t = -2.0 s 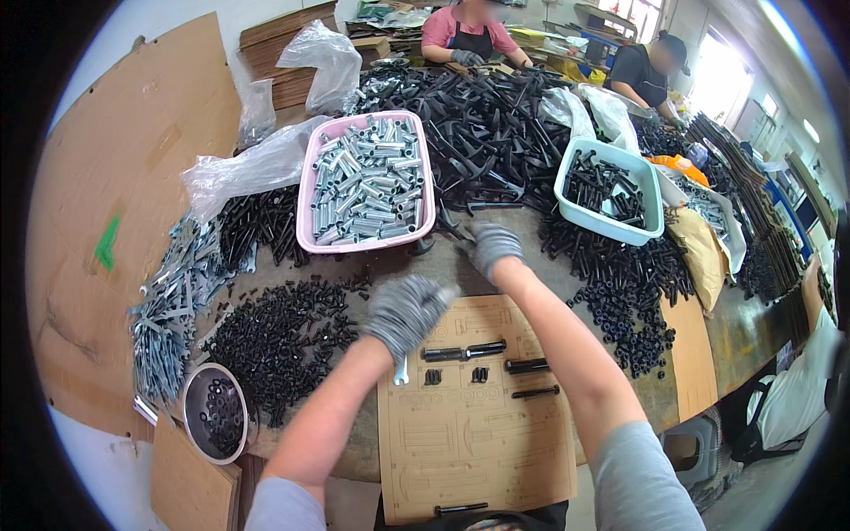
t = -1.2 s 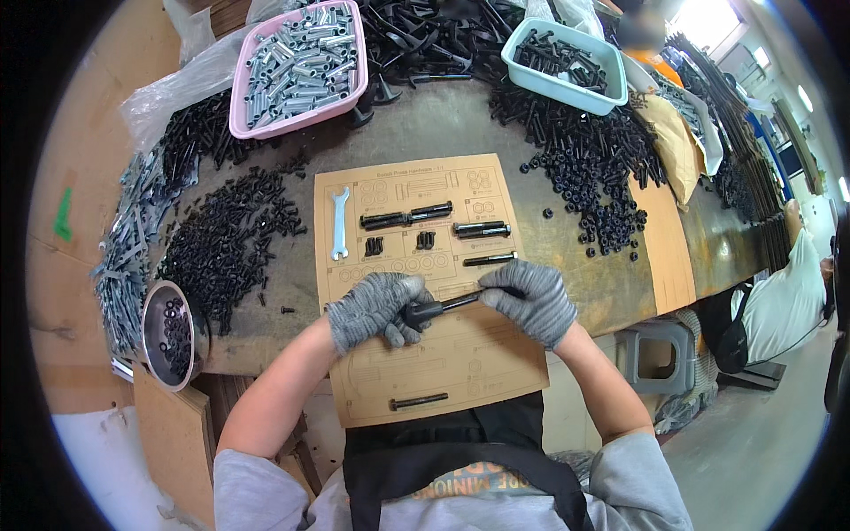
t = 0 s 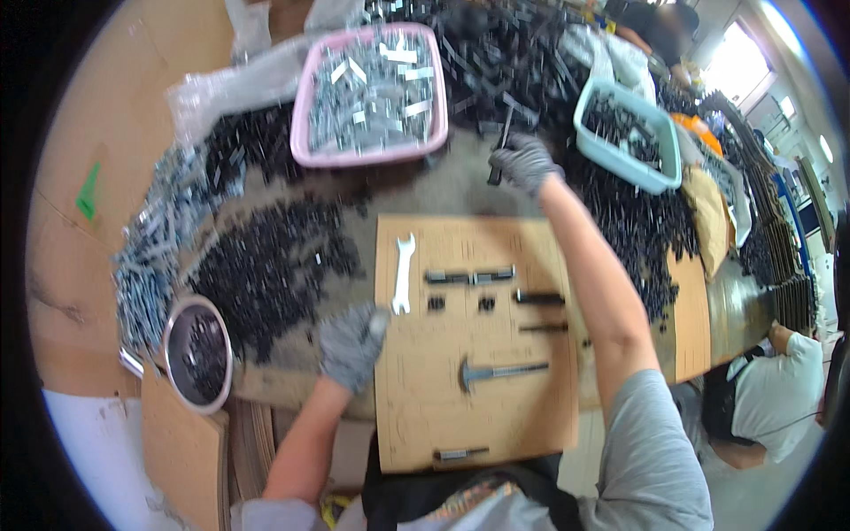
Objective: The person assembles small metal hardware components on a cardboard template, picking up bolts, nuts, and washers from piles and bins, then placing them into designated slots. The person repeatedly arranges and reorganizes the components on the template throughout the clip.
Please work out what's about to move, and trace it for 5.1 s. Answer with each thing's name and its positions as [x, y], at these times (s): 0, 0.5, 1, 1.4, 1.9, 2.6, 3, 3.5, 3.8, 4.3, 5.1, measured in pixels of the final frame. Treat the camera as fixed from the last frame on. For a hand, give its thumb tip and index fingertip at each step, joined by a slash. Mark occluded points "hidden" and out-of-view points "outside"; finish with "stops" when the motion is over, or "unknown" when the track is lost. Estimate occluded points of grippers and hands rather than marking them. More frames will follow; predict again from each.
black T-handle pin: [501, 149] [441, 418] [435, 427] stops
silver metal sleeve: hidden hidden hidden hidden hidden hidden hidden [365, 94] [503, 344] [510, 356] [510, 356]
left hand: [388, 318]/[378, 319] [383, 380]/[381, 367] [412, 445]/[403, 417] [412, 441]/[396, 412] [373, 136]/[368, 125] [376, 138]/[381, 120] [380, 125]/[385, 106] [380, 107]/[370, 94] [501, 350]/[492, 338] [458, 350]/[453, 328] [209, 344]/[213, 340]
right hand: [487, 156]/[492, 157] [437, 425]/[431, 410] [479, 429]/[480, 413] [536, 371]/[528, 360] [604, 337]/[604, 333] [608, 339]/[608, 332] [603, 339]/[606, 333] [602, 338]/[603, 332] [608, 335]/[609, 327] [623, 333]/[622, 326] [603, 317]/[602, 305]

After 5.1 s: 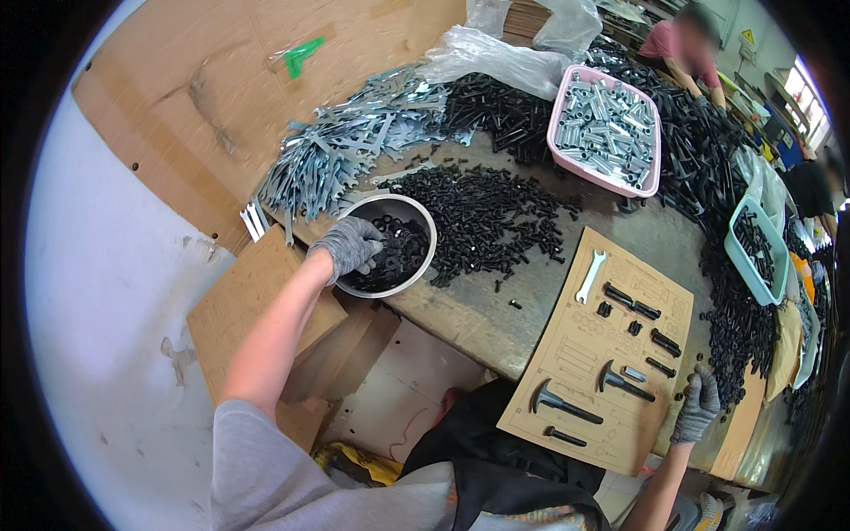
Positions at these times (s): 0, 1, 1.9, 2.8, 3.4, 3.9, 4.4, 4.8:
bunch of black washers: [377, 248] [611, 267] [619, 266] [619, 266] [613, 262] [621, 266] [621, 266] [612, 269]
left hand: [380, 245]/[381, 245] [610, 263]/[607, 264] [612, 247]/[610, 241] [597, 340]/[623, 327] [592, 338]/[597, 333] [591, 348]/[590, 335] [599, 283]/[594, 273] [605, 270]/[605, 258]
right hand: [694, 379]/[696, 370] [672, 286]/[672, 280] [639, 282]/[635, 279] [650, 307]/[647, 302] [606, 274]/[611, 270] [653, 303]/[657, 304] [640, 304]/[642, 302] [619, 278]/[619, 271]

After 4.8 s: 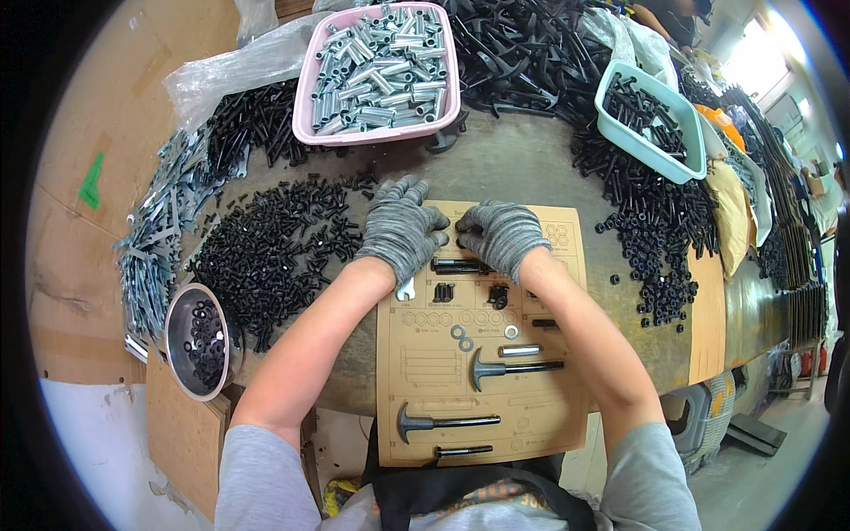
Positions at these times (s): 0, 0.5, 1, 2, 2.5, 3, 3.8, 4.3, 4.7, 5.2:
flat washer: [457, 332] [457, 332] [460, 330] hidden hidden hidden hidden hidden [467, 317] [467, 317]
flat washer: [466, 344] [466, 344] [466, 344] [473, 322] [482, 315] [494, 321] stops
flat washer: [511, 332] [511, 332] [511, 332] [500, 331] [494, 330] [501, 331] [511, 331] [508, 316] stops
left hand: [439, 236]/[437, 220] [441, 237]/[439, 225] [465, 317]/[460, 306] [450, 338]/[452, 322] [458, 331]/[457, 316] [473, 335]/[472, 318] [479, 338]/[478, 320] [488, 333]/[486, 317] [216, 283]/[215, 267] [222, 337]/[214, 320]
right hand: [463, 236]/[464, 225] [457, 233]/[463, 227] [507, 306]/[503, 291] [476, 356]/[482, 320] [508, 352]/[506, 320] [501, 344]/[503, 317] [526, 352]/[525, 327] [517, 338]/[514, 314] [638, 324]/[631, 314] [633, 338]/[631, 334]

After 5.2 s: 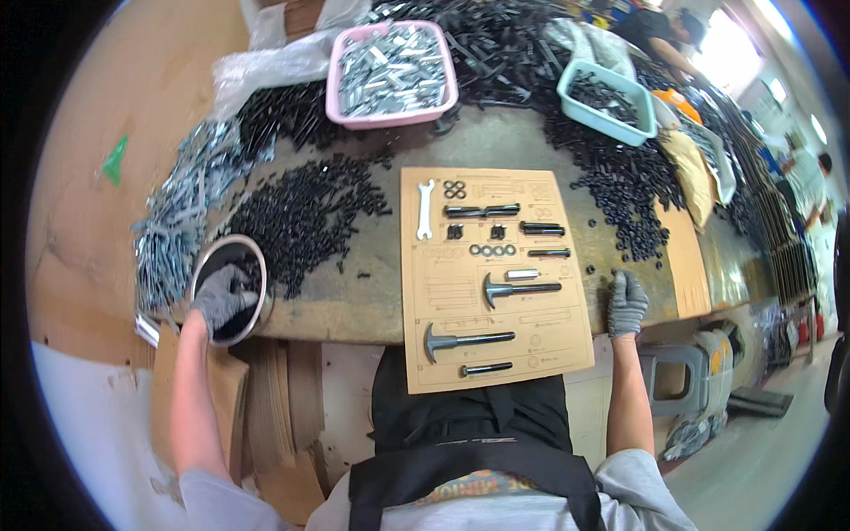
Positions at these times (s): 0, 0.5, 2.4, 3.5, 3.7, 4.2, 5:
four black nuts: hidden hidden [615, 257] [533, 197] [535, 195] stops
left hand: [248, 298]/[241, 283] [245, 286]/[241, 277] [597, 262]/[596, 252] [527, 201]/[522, 188] [524, 205]/[526, 190] [530, 206]/[525, 189] [587, 231]/[584, 219]
right hand: [618, 275]/[616, 274] [611, 268]/[612, 268] [613, 267]/[617, 263] [541, 197]/[543, 192] [544, 203]/[541, 193] [543, 204]/[540, 192] [631, 257]/[634, 250]

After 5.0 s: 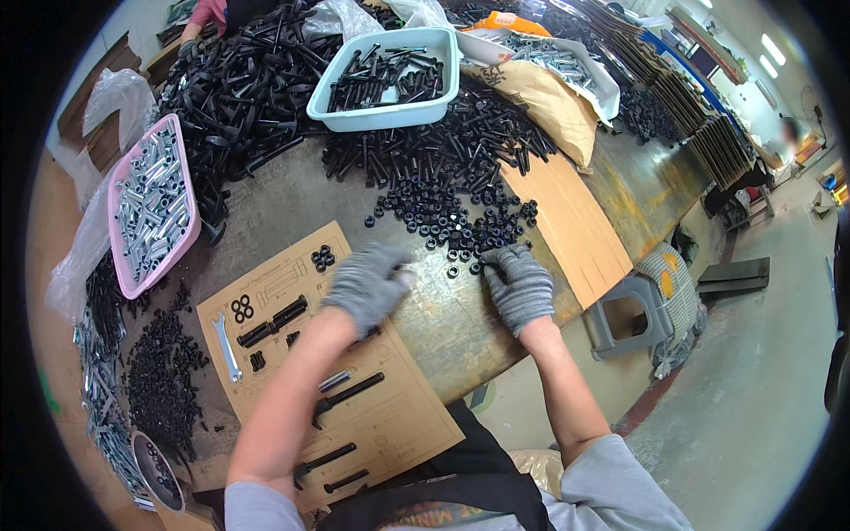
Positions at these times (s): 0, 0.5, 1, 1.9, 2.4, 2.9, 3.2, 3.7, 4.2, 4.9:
pair of black nuts: hidden [444, 273] [454, 269] [332, 289] stops
black hex nut: hidden hidden hidden [360, 375] [384, 345] [380, 352] stops
black hex nut: hidden hidden hidden [453, 253] [444, 307] [380, 442] stops
black hex nut: hidden hidden hidden hidden hidden hidden [502, 276] [395, 436] [392, 461] [389, 462]
left hand: [403, 274]/[398, 256] [450, 274]/[436, 269] [452, 291]/[446, 280] [364, 384]/[358, 373] [386, 350]/[378, 340] [302, 392]/[295, 379] [216, 418]/[211, 408] [217, 425]/[210, 418] [218, 424]/[212, 415] [410, 337]/[407, 319]
right hand: [482, 271]/[484, 259] [480, 281]/[488, 275] [470, 275]/[476, 265] [466, 252]/[462, 242] [449, 308]/[450, 298] [395, 442]/[390, 436] [481, 297]/[490, 279] [411, 425]/[410, 419] [397, 456]/[405, 445] [507, 259]/[517, 238]

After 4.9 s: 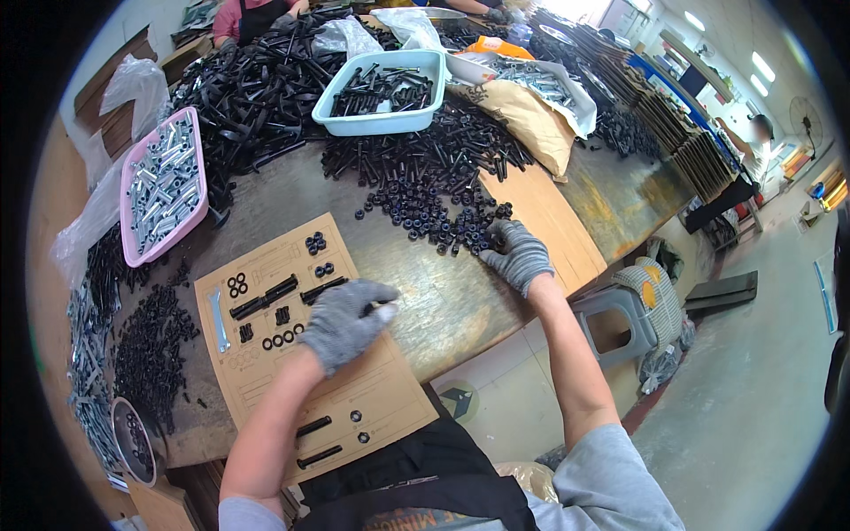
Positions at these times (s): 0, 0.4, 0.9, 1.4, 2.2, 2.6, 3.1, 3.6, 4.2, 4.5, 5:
handful of black nuts: [494, 244] [476, 286] [473, 283] [494, 296] [253, 353] [252, 351] [247, 356] [243, 361] stops
left hand: [392, 310]/[391, 297] [460, 285]/[457, 260] [459, 290]/[463, 274] [480, 290]/[479, 291] [249, 367]/[245, 354] [252, 364]/[248, 353] [260, 347]/[255, 335] [466, 299]/[467, 272] [494, 296]/[488, 265] [493, 307]/[486, 275] [502, 308]/[497, 278]
right hand: [487, 255]/[496, 237] [480, 294]/[478, 275] [484, 297]/[487, 284] [496, 294]/[498, 283] [266, 353]/[262, 343] [262, 354]/[262, 350] [457, 293]/[471, 266] [496, 286]/[501, 274] [564, 109]/[564, 109] [539, 105]/[547, 98] [521, 114]/[522, 93]

